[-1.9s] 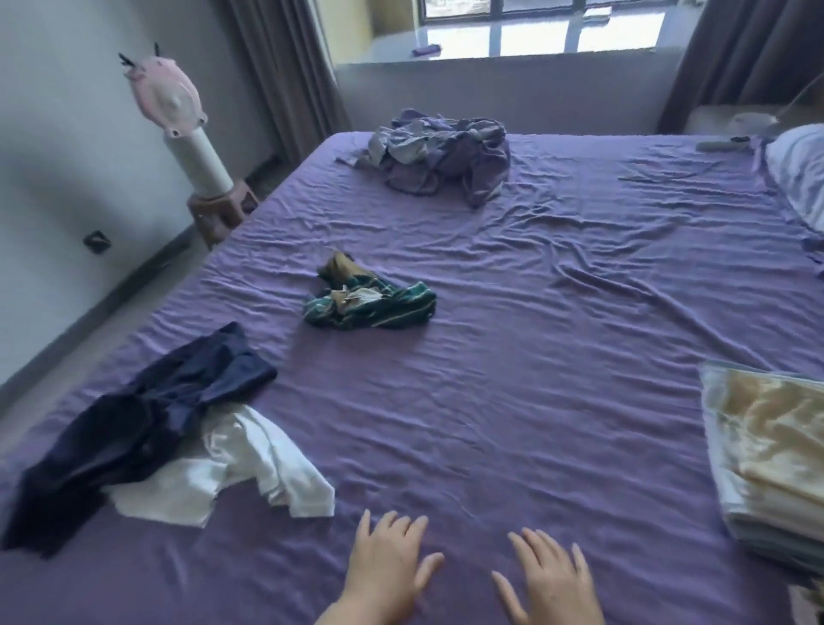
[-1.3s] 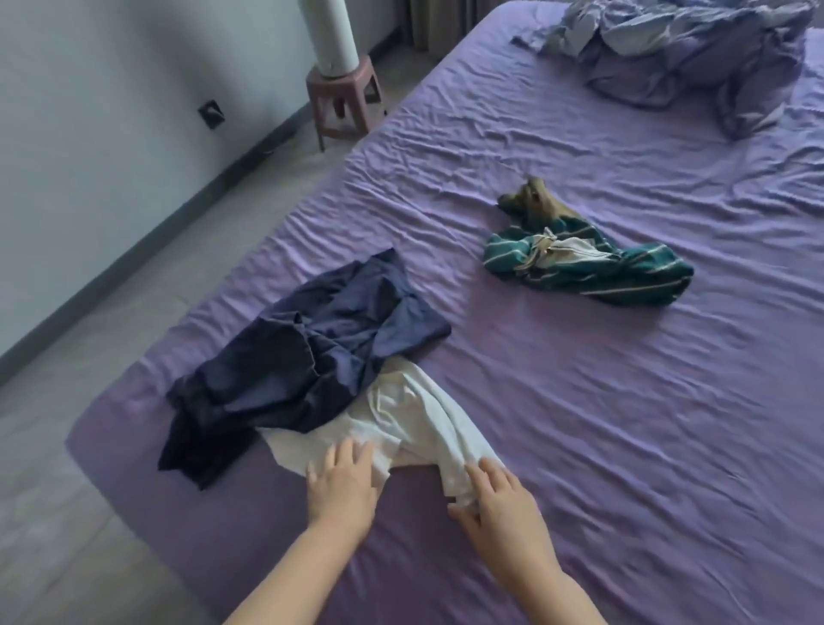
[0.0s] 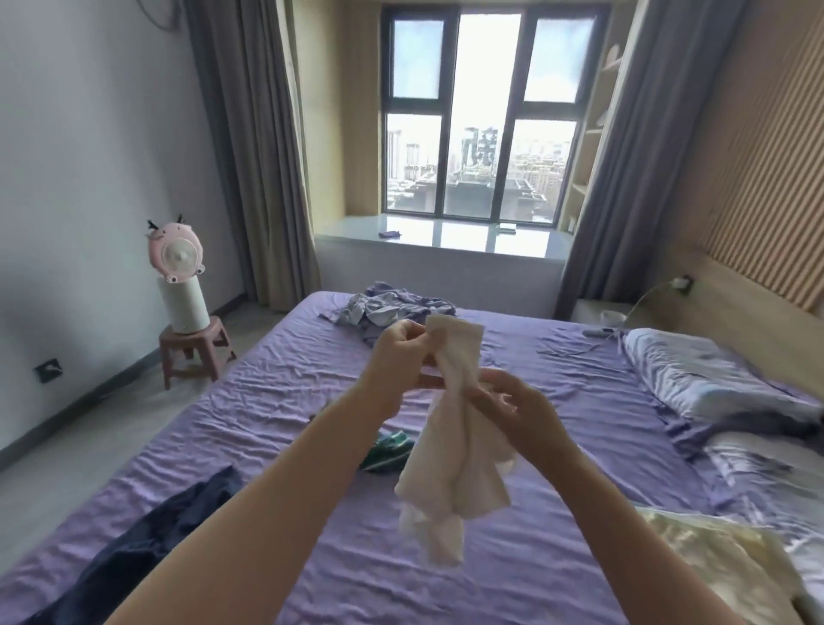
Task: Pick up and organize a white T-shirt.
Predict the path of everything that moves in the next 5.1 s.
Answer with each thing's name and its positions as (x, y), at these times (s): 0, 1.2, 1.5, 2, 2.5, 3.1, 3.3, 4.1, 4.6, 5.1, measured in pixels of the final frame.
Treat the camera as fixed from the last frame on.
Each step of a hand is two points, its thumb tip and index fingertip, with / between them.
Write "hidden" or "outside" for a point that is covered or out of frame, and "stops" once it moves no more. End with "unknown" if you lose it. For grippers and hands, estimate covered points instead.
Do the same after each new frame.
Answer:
white T-shirt: (453, 451) (493, 469) (477, 485) (481, 453) (487, 474) (508, 552) (534, 570) (457, 603) (454, 583) (468, 586)
left hand: (441, 333)/(436, 340) (538, 399)/(531, 398) (575, 426)/(549, 418) (501, 309)/(511, 309) (421, 285)/(422, 298) (432, 385)/(424, 397) (478, 414)/(462, 422) (412, 510)/(410, 514) (423, 480)/(420, 473) (473, 513)/(491, 496)
right hand: (465, 392)/(468, 381) (556, 393)/(561, 375) (567, 420)/(575, 422) (557, 446)/(578, 459) (607, 388)/(633, 412) (668, 432)/(666, 429) (699, 436)/(706, 435) (518, 524)/(522, 527) (495, 491)/(502, 490) (511, 539)/(508, 534)

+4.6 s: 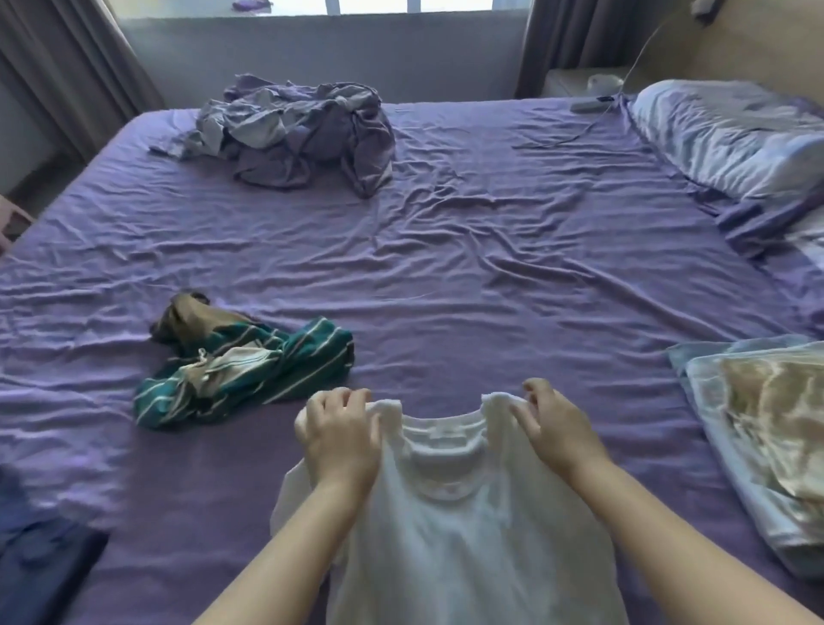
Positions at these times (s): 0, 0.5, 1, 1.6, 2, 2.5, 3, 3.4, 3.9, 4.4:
white T-shirt: (463, 548) (490, 532) (529, 522) (458, 520) (520, 543) (474, 514) (439, 519) (423, 536) (473, 599) (473, 599)
left hand: (377, 411)/(369, 397) (476, 434)/(501, 397) (563, 404)/(555, 397) (608, 489)/(586, 448) (525, 441)/(509, 399) (392, 385)/(386, 386) (335, 443)/(320, 433) (323, 491)/(310, 457) (340, 569)/(347, 517) outside
right hand: (515, 398)/(523, 389) (553, 470)/(543, 456) (620, 442)/(633, 444) (650, 469)/(652, 441) (575, 482)/(572, 449) (533, 386)/(528, 381) (355, 415)/(340, 395) (349, 404)/(345, 402) (411, 587)/(415, 558) outside

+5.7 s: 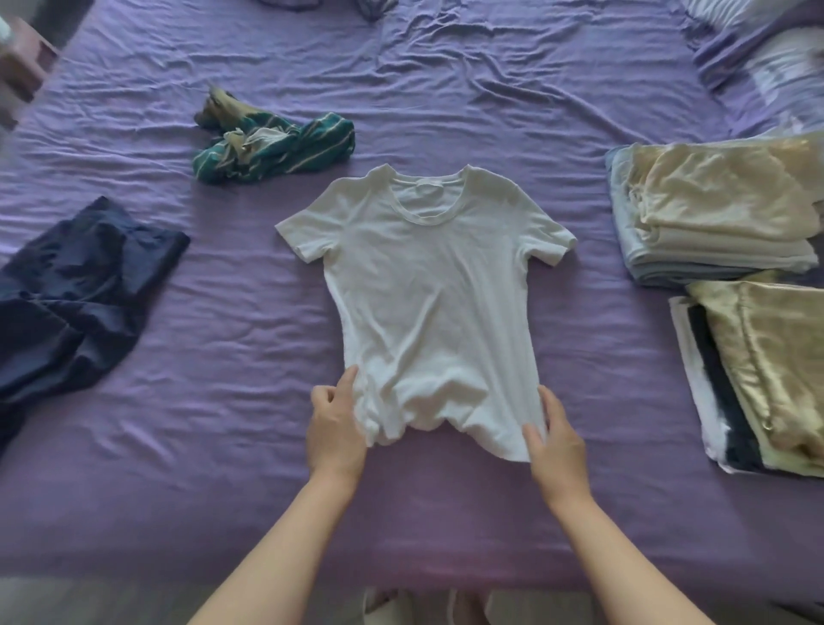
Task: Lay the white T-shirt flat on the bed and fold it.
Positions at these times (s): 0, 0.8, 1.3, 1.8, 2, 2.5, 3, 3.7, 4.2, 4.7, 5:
white T-shirt: (434, 309) (430, 319) (425, 317) (424, 335) (424, 335) (424, 335) (407, 323) (422, 314) (425, 318) (425, 318) (428, 303)
left hand: (349, 413)/(350, 363) (405, 477)/(408, 445) (406, 427)/(402, 427) (427, 404)/(423, 396) (442, 378)/(446, 341) (462, 293)/(462, 252) (533, 262)/(527, 250) (473, 221)/(473, 214) (463, 252)/(465, 232) (334, 232)/(324, 213) (297, 231)/(270, 212)
right hand: (530, 424)/(539, 386) (461, 494)/(450, 456) (462, 438)/(447, 414) (488, 431)/(468, 419) (474, 384)/(461, 348) (473, 274)/(477, 248) (546, 231)/(551, 221) (518, 219)/(500, 218) (478, 261)/(474, 241) (380, 246)/(379, 224) (320, 245)/(314, 221)

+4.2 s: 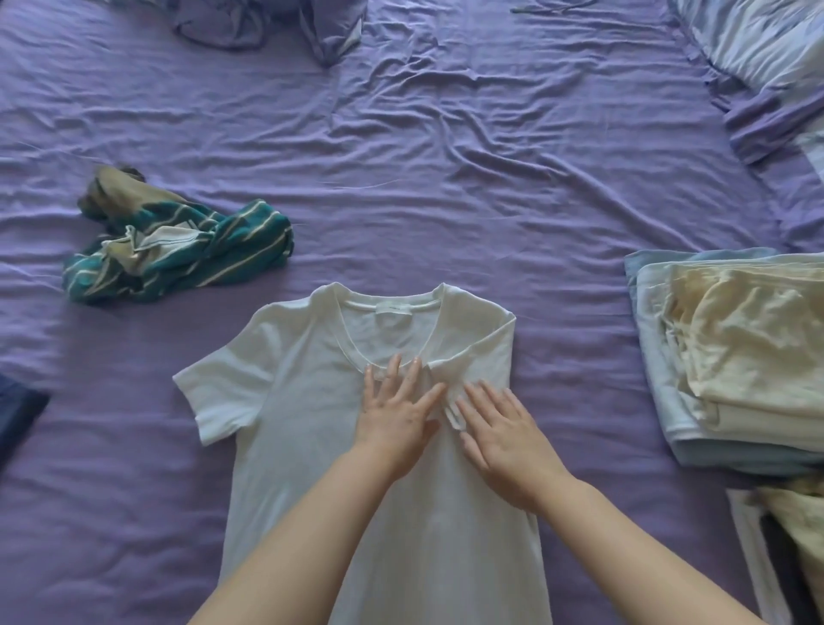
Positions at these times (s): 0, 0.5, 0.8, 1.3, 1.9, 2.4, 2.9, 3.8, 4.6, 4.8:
white T-shirt: (393, 477) (393, 477) (395, 455) (392, 450) (398, 487) (398, 487) (394, 495) (389, 456) (389, 401) (394, 391)
left hand: (439, 412)/(443, 375) (253, 393)/(241, 359) (203, 385)/(165, 354) (240, 348)/(238, 349) (333, 417)/(319, 367) outside outside (310, 449)/(292, 449) (305, 305)/(291, 313) (315, 293)/(303, 296)
right hand: (459, 439)/(455, 397) (317, 417)/(320, 374) (234, 409)/(229, 365) (310, 393)/(309, 361) (357, 465)/(360, 412) outside outside (451, 410)/(448, 404) (478, 299)/(470, 295) (472, 292)/(465, 283)

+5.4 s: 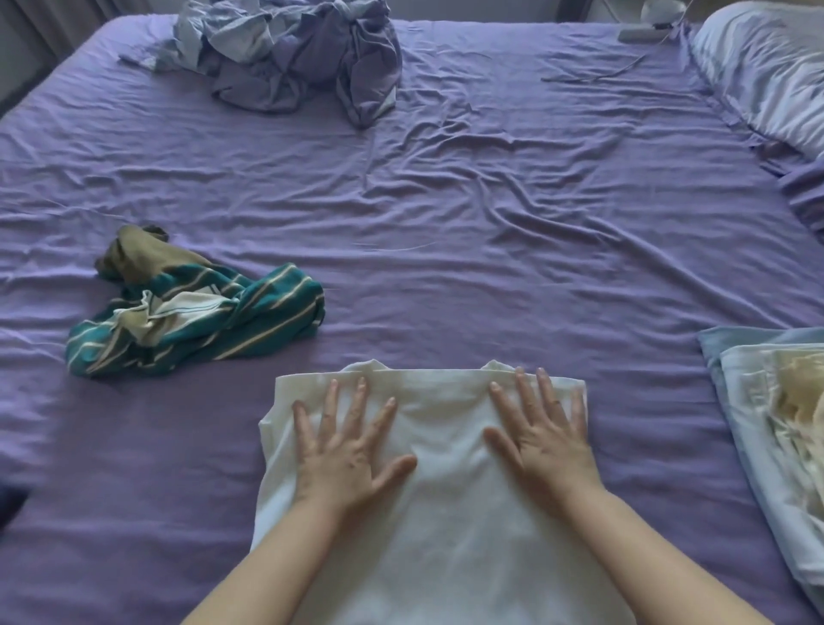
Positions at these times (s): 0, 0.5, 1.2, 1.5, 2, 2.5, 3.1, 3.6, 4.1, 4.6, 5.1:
white T-shirt: (438, 496) (438, 496) (444, 527) (392, 543) (324, 548) (347, 523) outside outside outside outside outside
left hand: (410, 453)/(392, 392) (559, 580)/(527, 511) (628, 624)/outside (464, 595)/(463, 593) outside (328, 493)/(271, 479) (399, 570)/(408, 509) outside outside outside outside
right hand: (489, 424)/(497, 376) (530, 441)/(543, 380) (560, 433)/(578, 372) (507, 407)/(527, 345) (290, 433)/(296, 372) (400, 485)/(434, 449) (525, 534)/(510, 479) outside outside outside outside

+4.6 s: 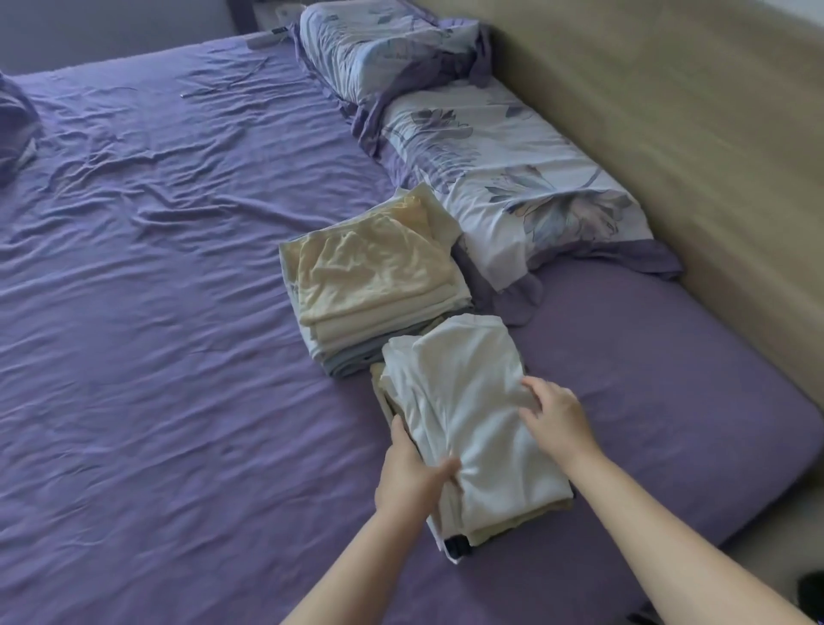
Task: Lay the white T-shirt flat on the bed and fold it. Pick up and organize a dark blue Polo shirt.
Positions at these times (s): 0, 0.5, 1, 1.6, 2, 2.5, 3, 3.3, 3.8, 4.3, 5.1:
left hand: (459, 457)/(414, 412) (300, 516)/(294, 496) outside outside outside unknown
right hand: (523, 409)/(520, 380) (357, 496)/(350, 469) outside/(19, 618) outside outside outside unknown

